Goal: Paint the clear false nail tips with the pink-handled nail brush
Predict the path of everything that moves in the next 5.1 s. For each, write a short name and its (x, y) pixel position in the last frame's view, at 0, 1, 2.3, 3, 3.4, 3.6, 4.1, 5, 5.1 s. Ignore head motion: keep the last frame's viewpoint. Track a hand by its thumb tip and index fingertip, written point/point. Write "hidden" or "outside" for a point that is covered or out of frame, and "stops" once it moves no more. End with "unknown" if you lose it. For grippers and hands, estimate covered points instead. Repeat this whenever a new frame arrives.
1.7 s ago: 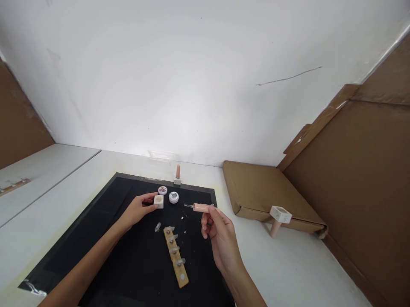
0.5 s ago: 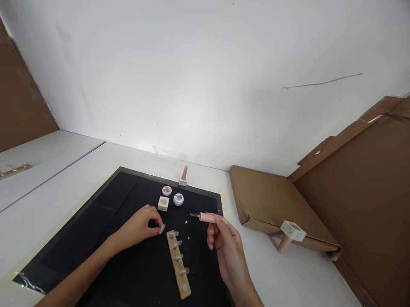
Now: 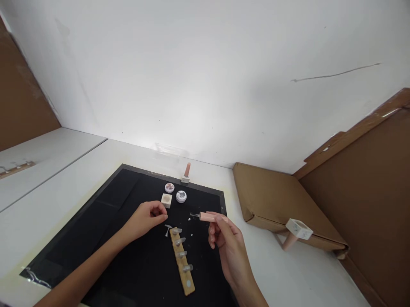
pink-handled nail brush: (207, 217) (208, 218) (203, 248) (204, 253) (203, 247) (205, 235) (206, 238) (205, 241) (203, 240)
clear nail tip on metal peg: (168, 229) (171, 215) (177, 244) (181, 241) stops
left hand: (169, 217)/(167, 219) (170, 220)/(169, 218) (183, 245)/(179, 246) (183, 245)/(180, 246) (183, 243)/(179, 245) stops
right hand: (216, 212)/(206, 214) (213, 216)/(205, 212) (197, 244)/(193, 244) (199, 246)/(195, 247) (197, 240)/(193, 244) (200, 232)/(196, 236) (200, 232)/(195, 238) stops

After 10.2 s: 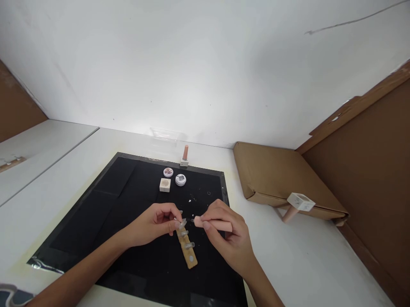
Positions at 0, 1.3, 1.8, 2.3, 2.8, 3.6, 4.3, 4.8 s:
pink-handled nail brush: (210, 223) (205, 230) (208, 218) (209, 225) (204, 234) (204, 227) (203, 229) (210, 230)

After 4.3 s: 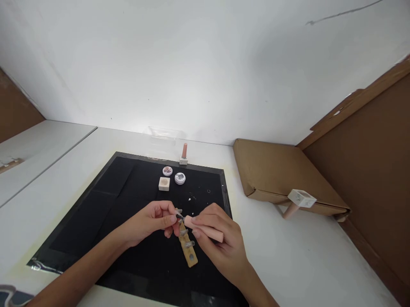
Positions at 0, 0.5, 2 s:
pink-handled nail brush: (201, 228) (208, 228) (227, 212)
clear nail tip on metal peg: (179, 215) (179, 216) (157, 206)
left hand: (180, 215)/(175, 223) (180, 215)/(174, 221) (158, 207)/(159, 211)
right hand: (196, 224)/(191, 226) (201, 221)/(197, 229) (224, 202)/(221, 218)

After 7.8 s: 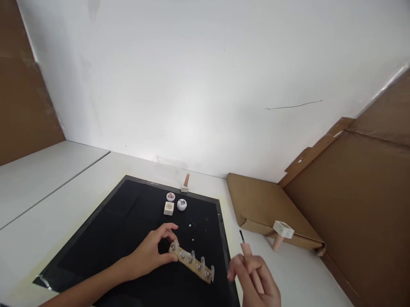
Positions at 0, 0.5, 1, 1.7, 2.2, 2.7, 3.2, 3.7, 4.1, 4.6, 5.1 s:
pink-handled nail brush: hidden (217, 218) (188, 237) (189, 236) (188, 235) (189, 235) (189, 235) (190, 234) (200, 228) (202, 224) (202, 223)
clear nail tip on metal peg: (174, 246) (172, 250) (173, 249) (172, 248) (172, 247) (172, 247) (173, 247) (172, 246) (172, 243) (167, 233) (167, 230)
wooden nail tip stand: (191, 263) (190, 265) (180, 257) (179, 257) (179, 257) (189, 264) stops
left hand: (173, 254)/(178, 228) (173, 259)/(178, 242) (176, 252)/(176, 252) (174, 249)/(175, 252) (175, 250)/(175, 252) (174, 249)/(175, 252) (175, 249)/(176, 252) (175, 249)/(175, 253) (174, 248)/(175, 251) (168, 233)/(170, 236) (164, 235)/(169, 231)

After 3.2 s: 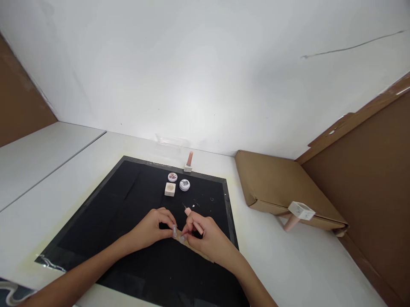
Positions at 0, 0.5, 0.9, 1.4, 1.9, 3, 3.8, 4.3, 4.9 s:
pink-handled nail brush: (193, 219) (193, 219) (206, 212) (208, 208) (209, 207) (211, 205) (217, 204) (218, 197) (201, 178)
clear nail tip on metal peg: (175, 230) (175, 230) (174, 227) (169, 216) (168, 212) (169, 215) (91, 182) (95, 175) (115, 175)
round yellow sponge: hidden hidden hidden hidden (31, 211) (31, 211) (31, 211) (70, 205) (74, 208)
left hand: (178, 232)/(179, 236) (178, 233)/(178, 236) (176, 231)/(177, 235) (170, 216)/(173, 218) (166, 217)/(171, 214) (165, 220)/(170, 215) (96, 186)/(95, 185) (98, 177)/(98, 178) (117, 179)/(118, 181)
right hand: (187, 235)/(190, 236) (186, 230)/(190, 234) (197, 221)/(201, 225) (200, 213)/(205, 221) (199, 211)/(204, 218) (207, 204)/(202, 192) (215, 205)/(208, 199) (213, 194)/(211, 192) (195, 177)/(194, 174)

